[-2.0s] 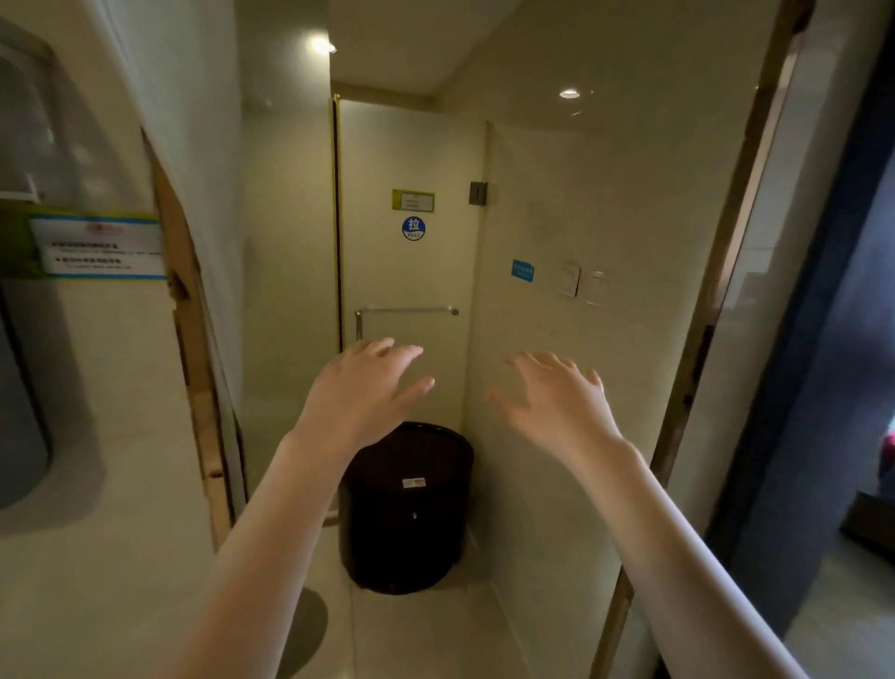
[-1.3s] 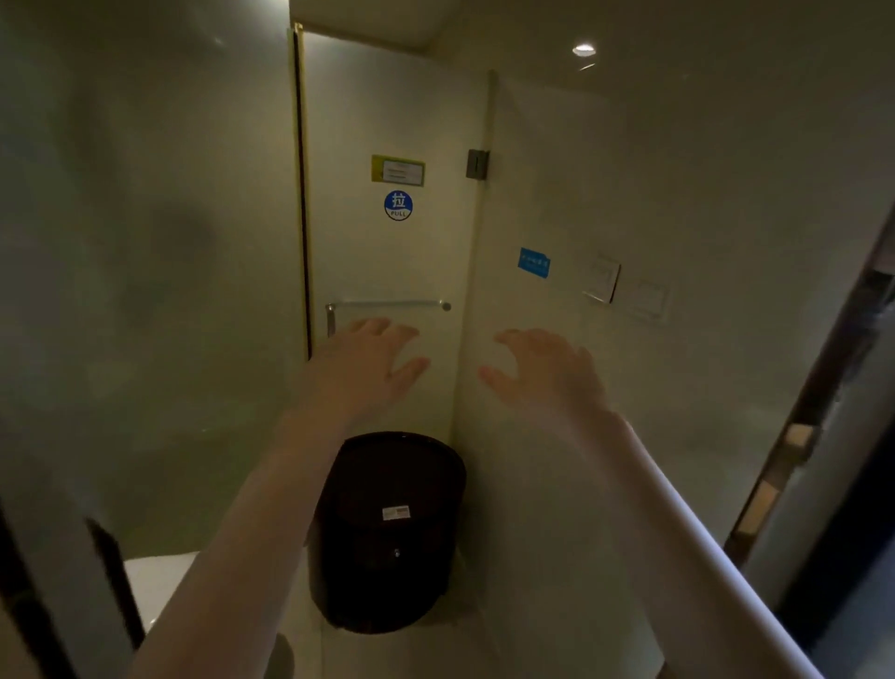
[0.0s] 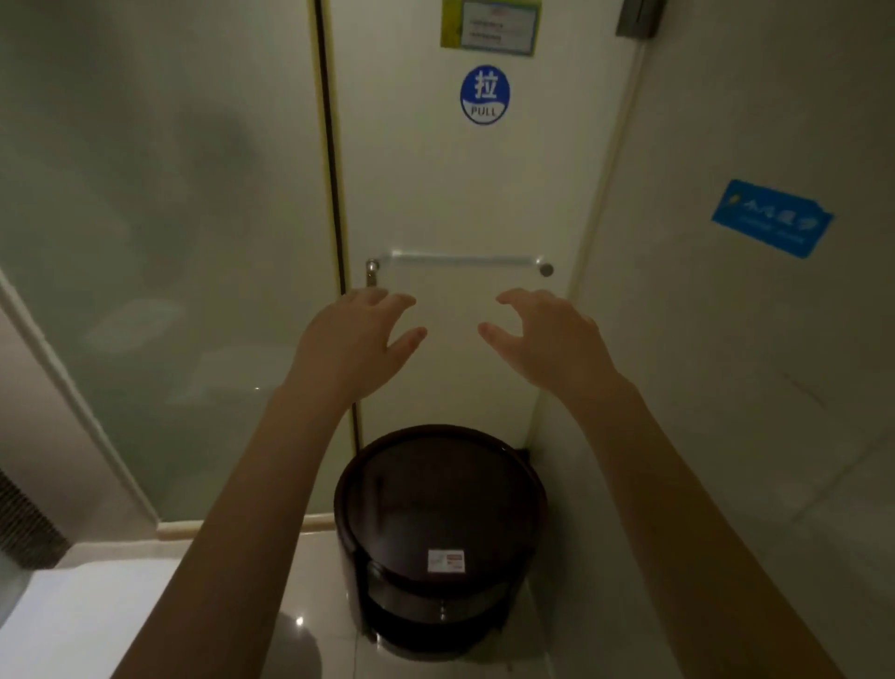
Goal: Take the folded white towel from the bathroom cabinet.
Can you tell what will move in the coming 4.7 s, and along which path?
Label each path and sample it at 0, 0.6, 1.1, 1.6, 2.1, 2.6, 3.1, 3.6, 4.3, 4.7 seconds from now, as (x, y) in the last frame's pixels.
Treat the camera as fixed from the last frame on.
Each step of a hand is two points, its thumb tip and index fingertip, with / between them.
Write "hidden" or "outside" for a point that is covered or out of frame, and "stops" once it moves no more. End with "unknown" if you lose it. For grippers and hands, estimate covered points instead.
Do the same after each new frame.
dark wooden drawer with metal knob: (442, 606) (442, 606) (442, 606) (442, 606) (436, 607) (439, 615) (439, 648) (439, 671) stops
folded white towel stack: hidden hidden hidden hidden hidden (437, 672) (437, 672) (437, 672) (442, 653) (440, 646)
left hand: (420, 325)/(411, 291) (413, 473)/(407, 443) (406, 571)/(401, 543) (415, 594)/(414, 573) (409, 595)/(411, 575) (408, 593)/(410, 574) (408, 600)/(409, 575) (408, 600)/(409, 576) (424, 613)/(406, 593) (425, 611)/(400, 588)
right hand: (480, 320)/(499, 292) (456, 473)/(471, 446) (442, 569)/(457, 543) (452, 607)/(459, 618) (441, 607)/(444, 616) (442, 622)/(444, 634) (444, 664)/(450, 677) outside (460, 619)/(487, 599) (451, 621)/(471, 608)

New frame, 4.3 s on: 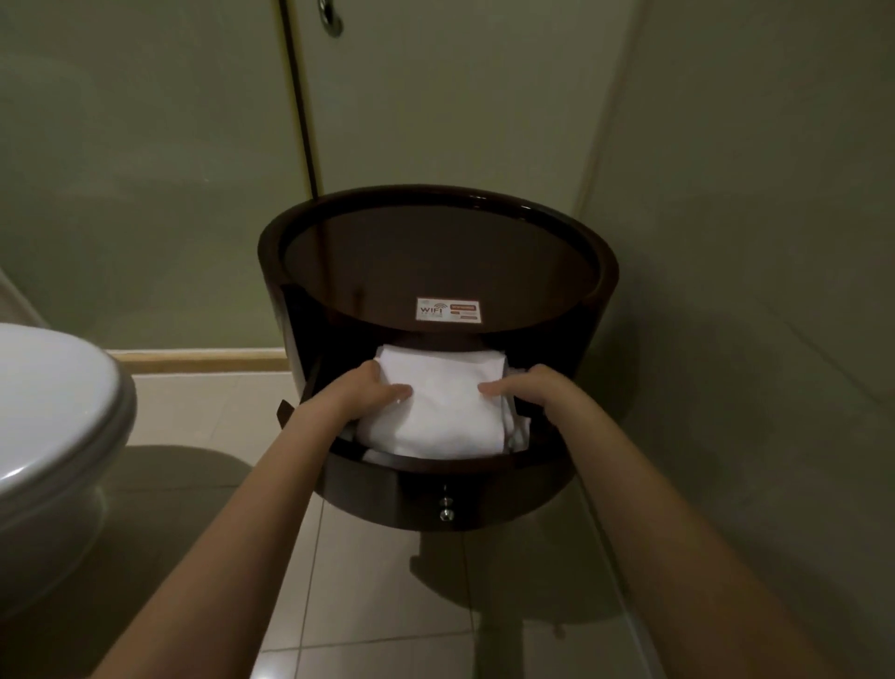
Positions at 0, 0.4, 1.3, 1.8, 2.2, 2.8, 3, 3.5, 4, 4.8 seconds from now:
folded white towel stack: (441, 403) (436, 401) (434, 393) (439, 350) (446, 239) (451, 229) (451, 252) stops
left hand: (409, 384)/(381, 365) (413, 388)/(373, 368) (344, 351)/(349, 381) (415, 310)/(409, 321) (410, 214)/(400, 199) (427, 212)/(402, 179) (430, 238)/(403, 209) (432, 240)/(402, 220) (401, 241)/(391, 241) (387, 326)/(375, 302)
right hand: (474, 382)/(519, 371) (458, 389)/(492, 390) (470, 360)/(464, 388) (489, 315)/(469, 327) (505, 215)/(491, 222) (494, 221)/(482, 220) (485, 238)/(488, 236) (482, 237)/(495, 240) (503, 237)/(521, 251) (439, 468)/(446, 447)

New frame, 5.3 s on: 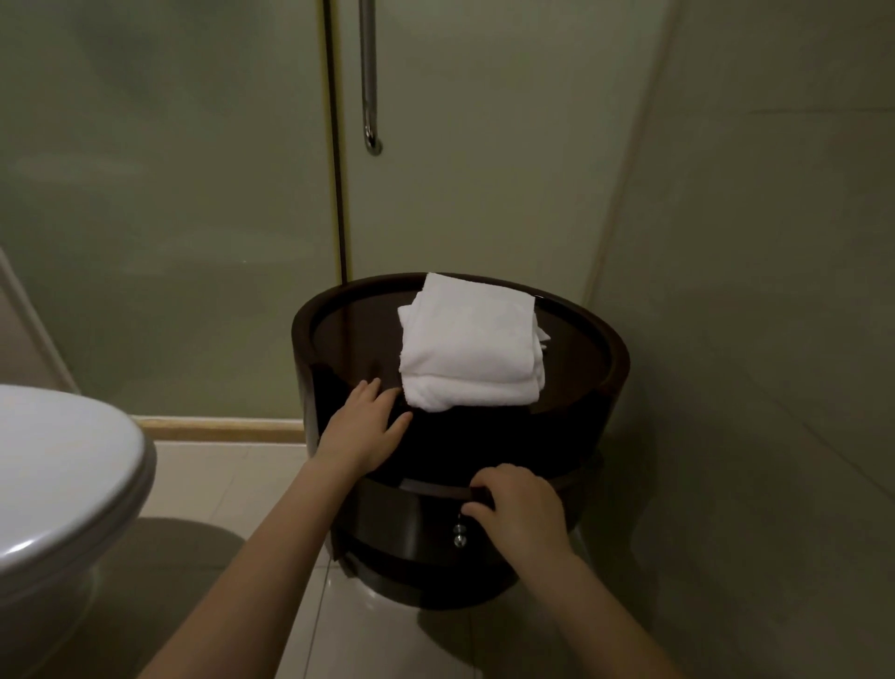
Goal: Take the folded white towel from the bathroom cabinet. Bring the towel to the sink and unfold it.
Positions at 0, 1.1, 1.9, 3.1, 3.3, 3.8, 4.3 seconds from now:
dark wooden drawer with metal knob: (450, 521) (457, 476) stops
folded white towel stack: (471, 343) (471, 343) (470, 343) (455, 265) (454, 183) outside outside
left hand: (407, 409)/(396, 379) (386, 341)/(387, 359) (455, 309)/(422, 326) (422, 223)/(428, 250) (419, 125)/(423, 171) outside outside
right hand: (457, 496)/(464, 479) (494, 335)/(501, 335) (489, 312)/(500, 335) (490, 224)/(479, 244) (497, 127)/(484, 161) outside outside

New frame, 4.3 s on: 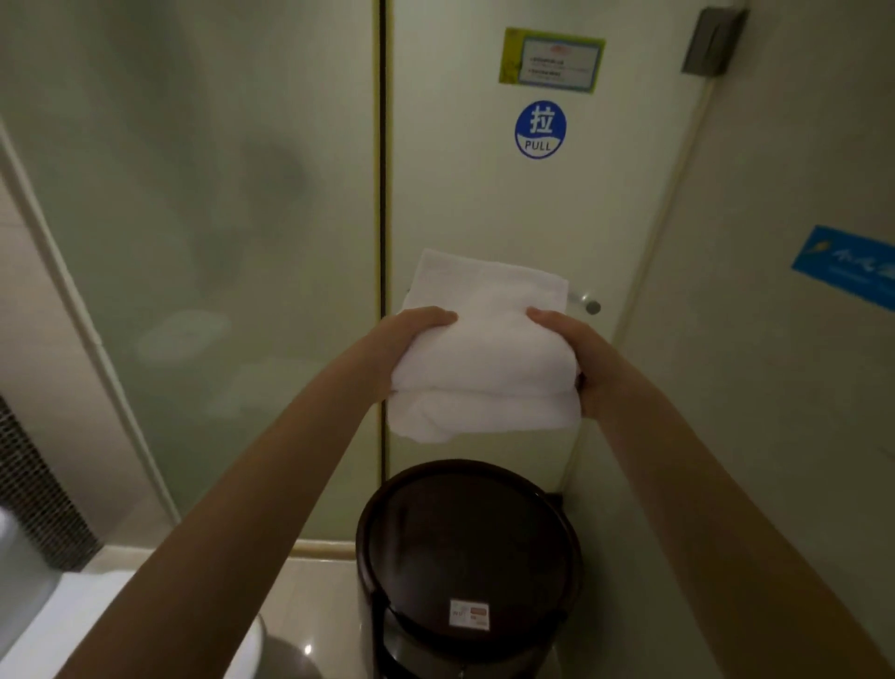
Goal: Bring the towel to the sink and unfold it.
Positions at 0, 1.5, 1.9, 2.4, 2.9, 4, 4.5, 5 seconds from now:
folded white towel stack: (485, 347) (553, 244) (607, 247) (705, 252) outside outside hidden hidden
left hand: (460, 317)/(457, 331) (521, 208)/(530, 226) (574, 213)/(586, 229) (682, 200)/(689, 221) outside outside unknown
right hand: (528, 315)/(509, 329) (598, 215)/(569, 237) (662, 214)/(630, 239) (789, 213)/(769, 239) outside outside unknown

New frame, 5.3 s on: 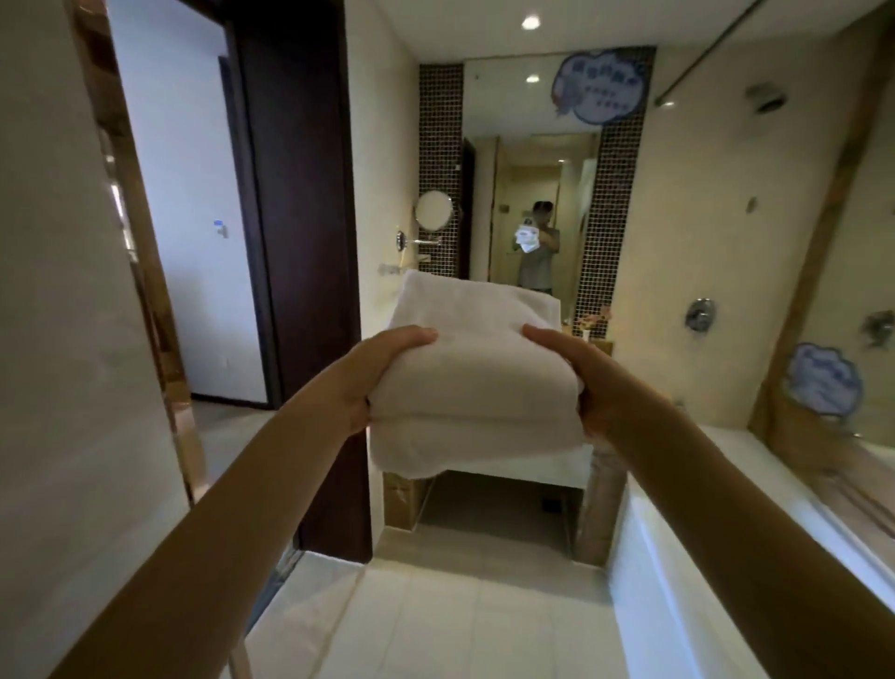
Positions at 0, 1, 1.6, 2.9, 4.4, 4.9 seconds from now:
folded white towel stack: (475, 372) (557, 412) (558, 399) (504, 326) (534, 289) (534, 283)
left hand: (437, 335)/(440, 353) (523, 372)/(516, 385) (530, 365)/(516, 372) (479, 300)/(488, 312) (521, 272)/(525, 282) (523, 266)/(523, 278)
right hand: (515, 335)/(508, 355) (617, 382)/(593, 392) (615, 371)/(590, 382) (539, 303)/(526, 315) (557, 274)/(547, 283) (554, 270)/(548, 278)

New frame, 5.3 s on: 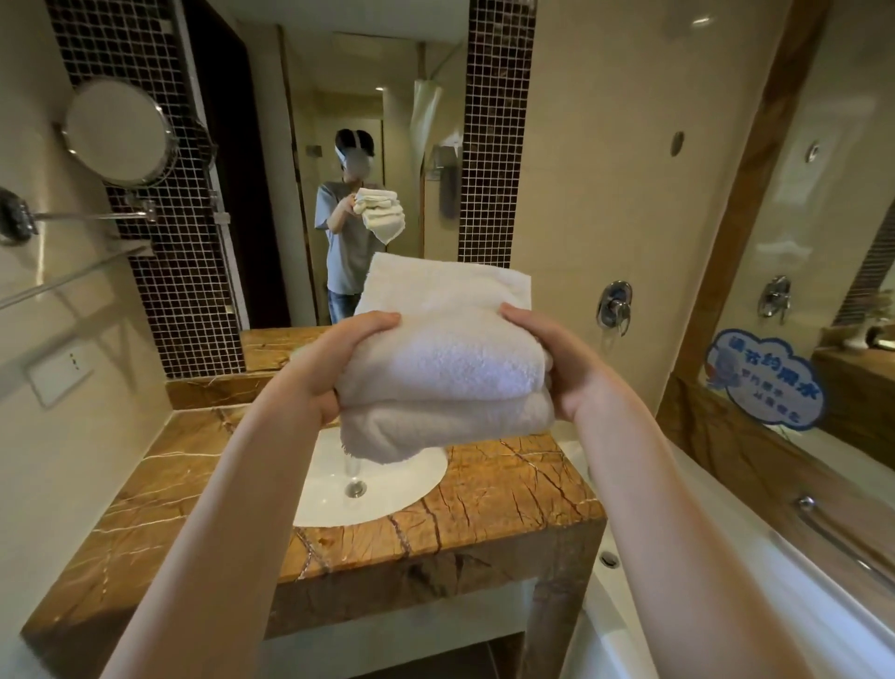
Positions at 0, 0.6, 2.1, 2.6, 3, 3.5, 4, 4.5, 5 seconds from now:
folded white towel stack: (445, 356) (457, 290) (482, 298) (484, 352) (480, 385) (479, 399) (479, 399) (481, 391) (481, 391)
left hand: (403, 317)/(406, 339) (432, 263)/(430, 284) (465, 286)/(457, 295) (467, 350)/(454, 351) (463, 383)/(451, 385) (462, 399)/(450, 398) (462, 402)/(448, 398) (461, 401)/(456, 401) (457, 394)/(452, 397)
right hand: (495, 312)/(479, 333) (492, 263)/(478, 279) (503, 287)/(498, 291) (501, 347)/(497, 352) (494, 381)/(493, 388) (494, 394)/(493, 396) (494, 394)/(494, 394) (470, 409)/(469, 384) (485, 401)/(475, 389)

